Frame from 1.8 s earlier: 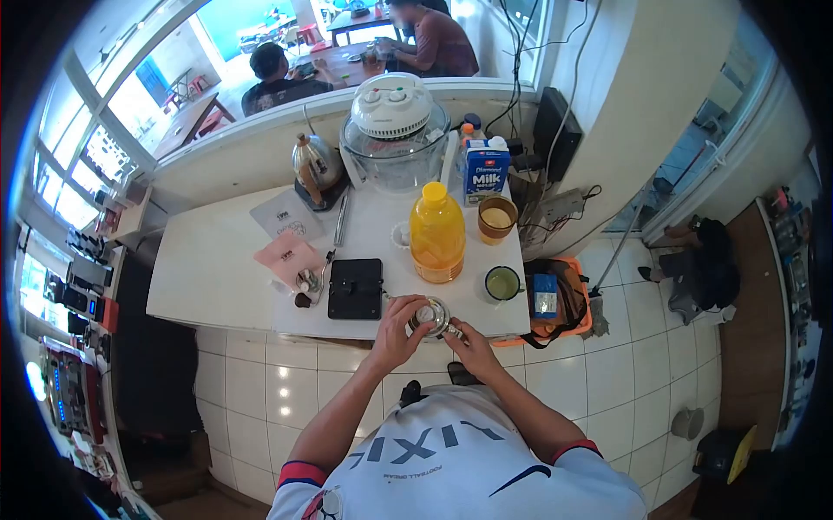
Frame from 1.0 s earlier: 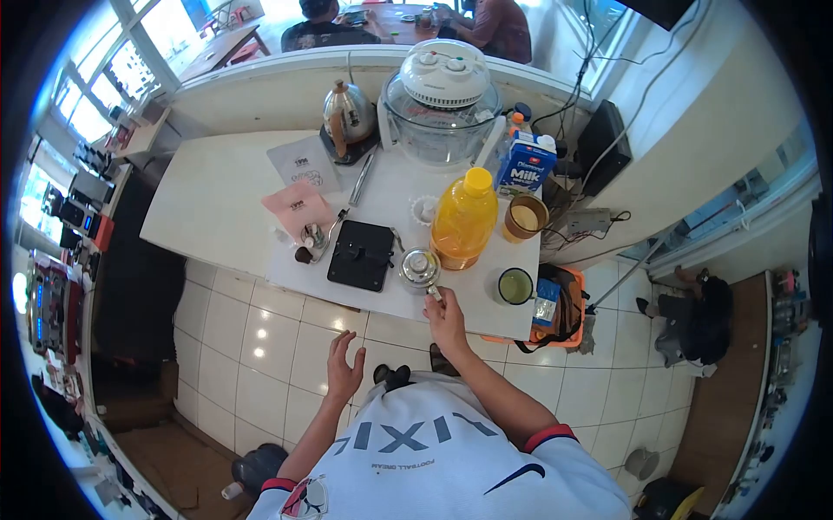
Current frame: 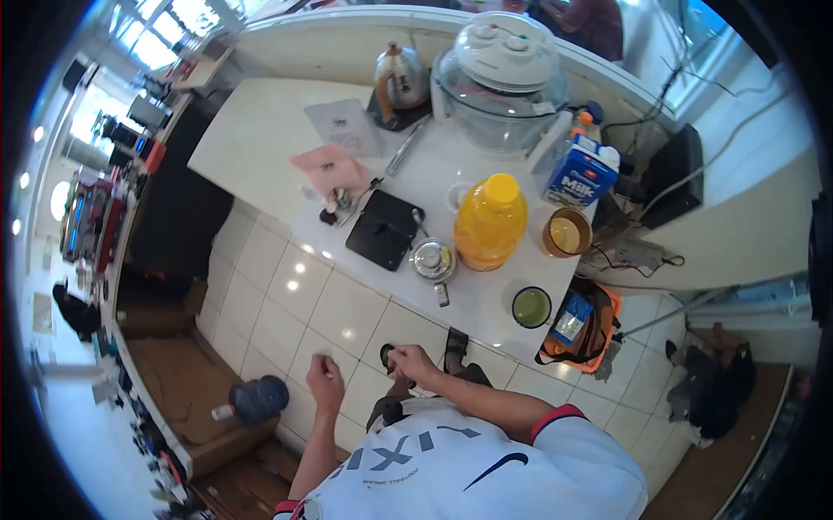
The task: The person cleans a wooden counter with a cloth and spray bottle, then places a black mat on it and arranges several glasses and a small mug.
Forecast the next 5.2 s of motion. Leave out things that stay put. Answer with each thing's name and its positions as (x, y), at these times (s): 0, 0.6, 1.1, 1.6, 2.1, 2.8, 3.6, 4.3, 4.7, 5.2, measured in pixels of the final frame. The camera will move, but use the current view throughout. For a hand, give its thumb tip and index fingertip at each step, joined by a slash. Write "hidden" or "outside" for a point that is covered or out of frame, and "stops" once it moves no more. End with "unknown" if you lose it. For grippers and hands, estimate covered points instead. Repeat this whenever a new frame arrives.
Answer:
black and white hand grinder: hidden (204, 517) (204, 517) (204, 517) (204, 517) (204, 517) (204, 517) (215, 517) (255, 517) (337, 453)
left hand: (333, 362)/(331, 354) (372, 455)/(370, 452) outside outside outside outside outside outside outside outside
right hand: (387, 356)/(385, 350) (305, 467)/(307, 461) outside outside outside outside outside outside/(215, 517) outside/(254, 513) (322, 451)/(334, 444)

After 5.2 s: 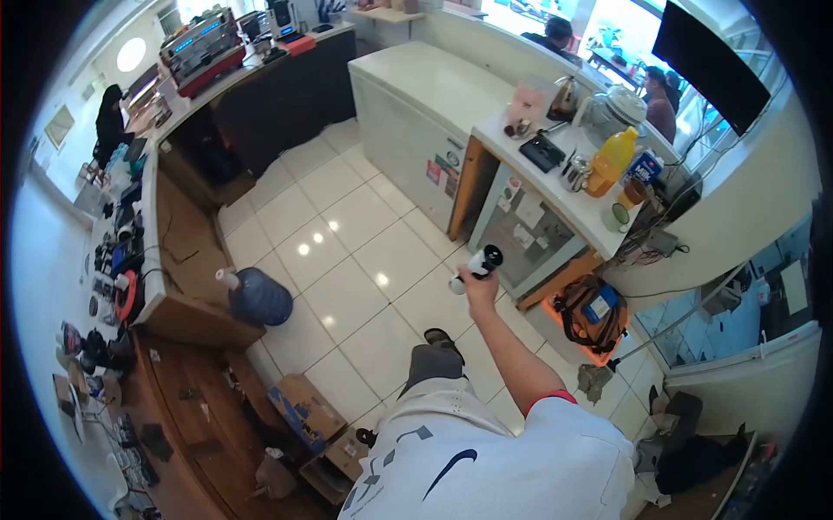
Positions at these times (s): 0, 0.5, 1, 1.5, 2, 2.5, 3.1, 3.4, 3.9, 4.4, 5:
dark grey cloth: (155, 441) (155, 441) (155, 441) (155, 441) (155, 441) (152, 443) (160, 461) (146, 432) (142, 422) (137, 397) (142, 412)
black and white hand grinder: (476, 269) (600, 203) (601, 194) hidden hidden hidden hidden hidden hidden hidden hidden
left hand: (358, 489)/(359, 491) (346, 390)/(344, 392) (364, 379)/(364, 380) (376, 432)/(373, 431) (357, 515)/(362, 515) (208, 518)/outside stops
right hand: (459, 265)/(474, 262) (588, 197)/(601, 200) (587, 191)/(603, 195) (505, 219)/(507, 212) (243, 396)/(249, 392) (159, 457)/(146, 449) (159, 462)/(155, 466) (144, 440)/(139, 443) (137, 429)/(133, 428) (127, 411)/(123, 405) (132, 420)/(130, 421)

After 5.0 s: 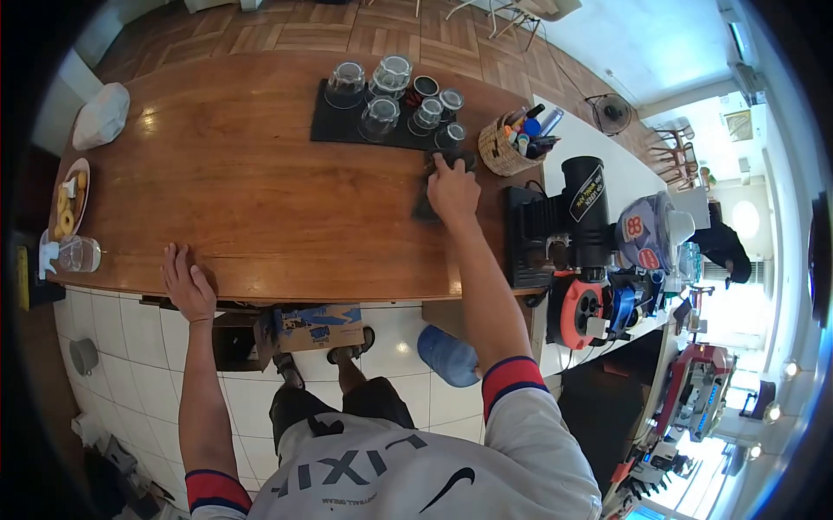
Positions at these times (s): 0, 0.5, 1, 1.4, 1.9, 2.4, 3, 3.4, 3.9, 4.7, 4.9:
dark grey cloth: (440, 186) (445, 185) (457, 188) (466, 218) (430, 450) (444, 422) (427, 251) (426, 252) (417, 264) (457, 234) (466, 240)
left hand: (192, 264)/(184, 244) (192, 264)/(183, 244) (194, 264)/(186, 245) (194, 264)/(185, 245) (193, 266)/(183, 249) (169, 286)/(160, 259) (231, 408)/(227, 403) (220, 412)/(222, 409) (193, 386)/(193, 378) (218, 309)/(206, 298) (226, 259)/(210, 250)
right hand: (438, 176)/(442, 161) (443, 176)/(450, 162) (460, 177)/(473, 173) (474, 211)/(480, 214) (438, 440)/(441, 439) (482, 437)/(480, 421) (471, 237)/(483, 226) (433, 197)/(444, 185) (381, 262)/(396, 243) (431, 198)/(450, 175) (380, 138)/(409, 108)

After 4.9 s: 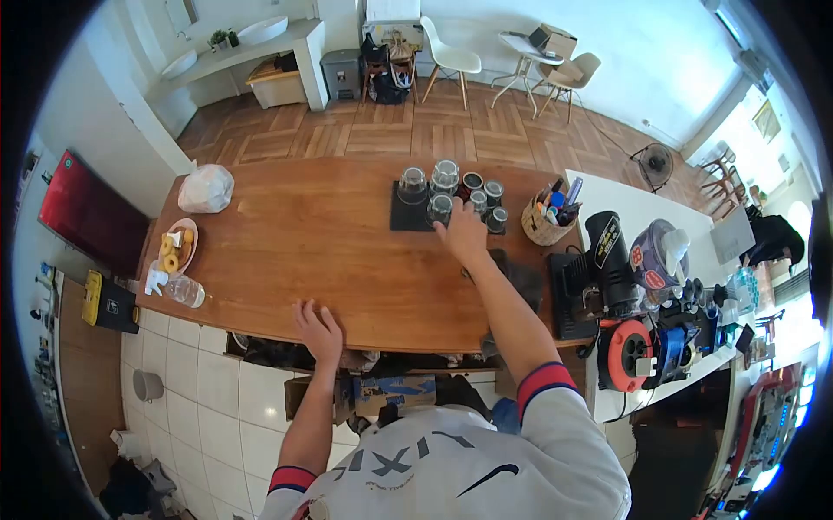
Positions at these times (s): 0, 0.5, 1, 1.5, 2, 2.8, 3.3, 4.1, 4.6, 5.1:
clear drinking glass: (440, 211) (445, 224) (386, 309) (344, 313) (329, 305) (327, 304) (332, 316) (254, 289) (253, 289) (240, 261)
clear drinking glass: (413, 186) (413, 186) (413, 186) (413, 186) (405, 190) (427, 295) (446, 335) (272, 234) (252, 216) (252, 216)
left hand: (325, 310)/(312, 303) (325, 310)/(313, 302) (377, 336)/(364, 307) (369, 324)/(348, 298) (341, 304)/(311, 294) (345, 306)/(316, 293) (349, 322)/(320, 307) (268, 289)/(243, 285) (269, 287)/(242, 284) (257, 258)/(233, 258)
right hand: (440, 224)/(458, 200) (458, 224)/(442, 223) (386, 332)/(391, 293) (395, 316)/(390, 285) (405, 179)/(400, 164) (409, 317)/(419, 288) (427, 357)/(449, 330) (268, 248)/(279, 221) (286, 229)/(295, 200) (441, 186)/(436, 166)

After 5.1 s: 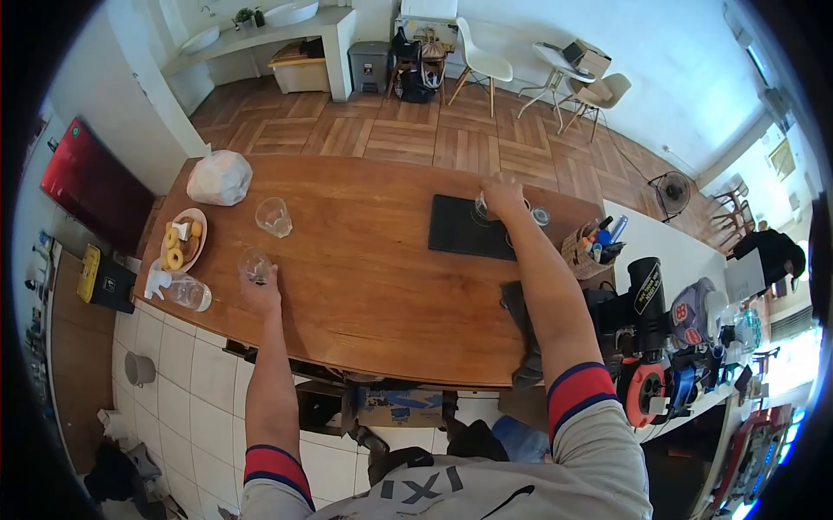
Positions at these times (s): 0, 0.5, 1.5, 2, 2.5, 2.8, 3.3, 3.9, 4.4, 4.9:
clear drinking glass: (492, 203) (453, 233) (284, 304) stops
clear drinking glass: (484, 214) (484, 214) (479, 204) (326, 245) (305, 238) stops
small red and black mug: (516, 210) (516, 210) (516, 210) (516, 210) (516, 210) (516, 210) (516, 210) (516, 210) (515, 208) (505, 193)
left hand: (276, 266)/(247, 263) (380, 327)/(372, 311) (302, 305)/(270, 298) stops
right hand: (488, 208)/(484, 185) (448, 255)/(467, 220) (471, 200)/(479, 187) (321, 261)/(337, 233) (322, 257)/(337, 229) (426, 245)/(446, 233) (466, 226)/(477, 218) (511, 224)/(520, 199) (515, 214)/(517, 196) (504, 204)/(509, 182)

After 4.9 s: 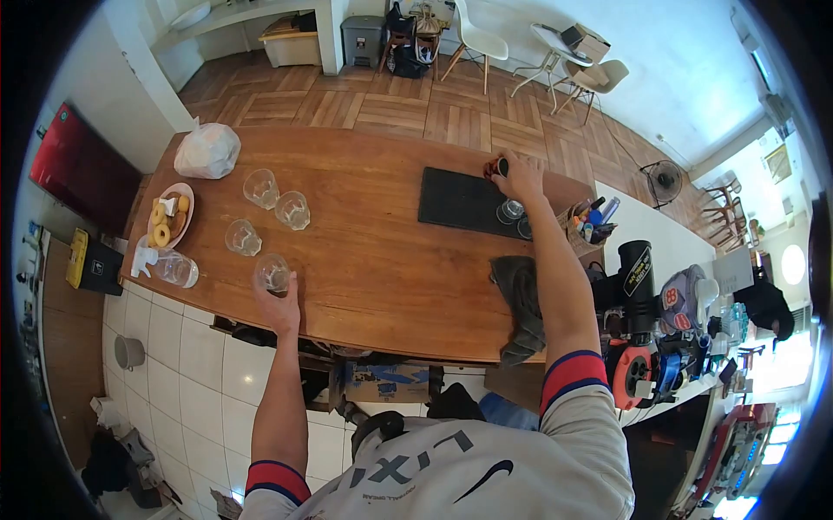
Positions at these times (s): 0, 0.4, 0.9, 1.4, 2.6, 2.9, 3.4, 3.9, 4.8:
small red and black mug: (497, 168) (447, 182) (332, 220) (297, 240) (288, 236) stops
clear shot glass: (512, 209) (512, 209) (512, 209) (512, 209) (350, 235) (328, 215) (325, 201) (325, 201) hidden
clear shot glass: (505, 216) (505, 216) (505, 216) (505, 216) (505, 216) (505, 216) (505, 216) (507, 213) (327, 194)
left hand: (292, 274)/(259, 267) (293, 273)/(258, 266) (293, 274)/(260, 268) (285, 276)/(245, 273) (276, 279)/(247, 272) stops
right hand: (496, 179)/(502, 157) (446, 194)/(457, 168) (331, 230)/(345, 213) (294, 258)/(305, 229) (352, 239)/(357, 222) (322, 218)/(327, 207) (334, 212)/(346, 187) (503, 207)/(514, 199) (321, 208)/(335, 180)

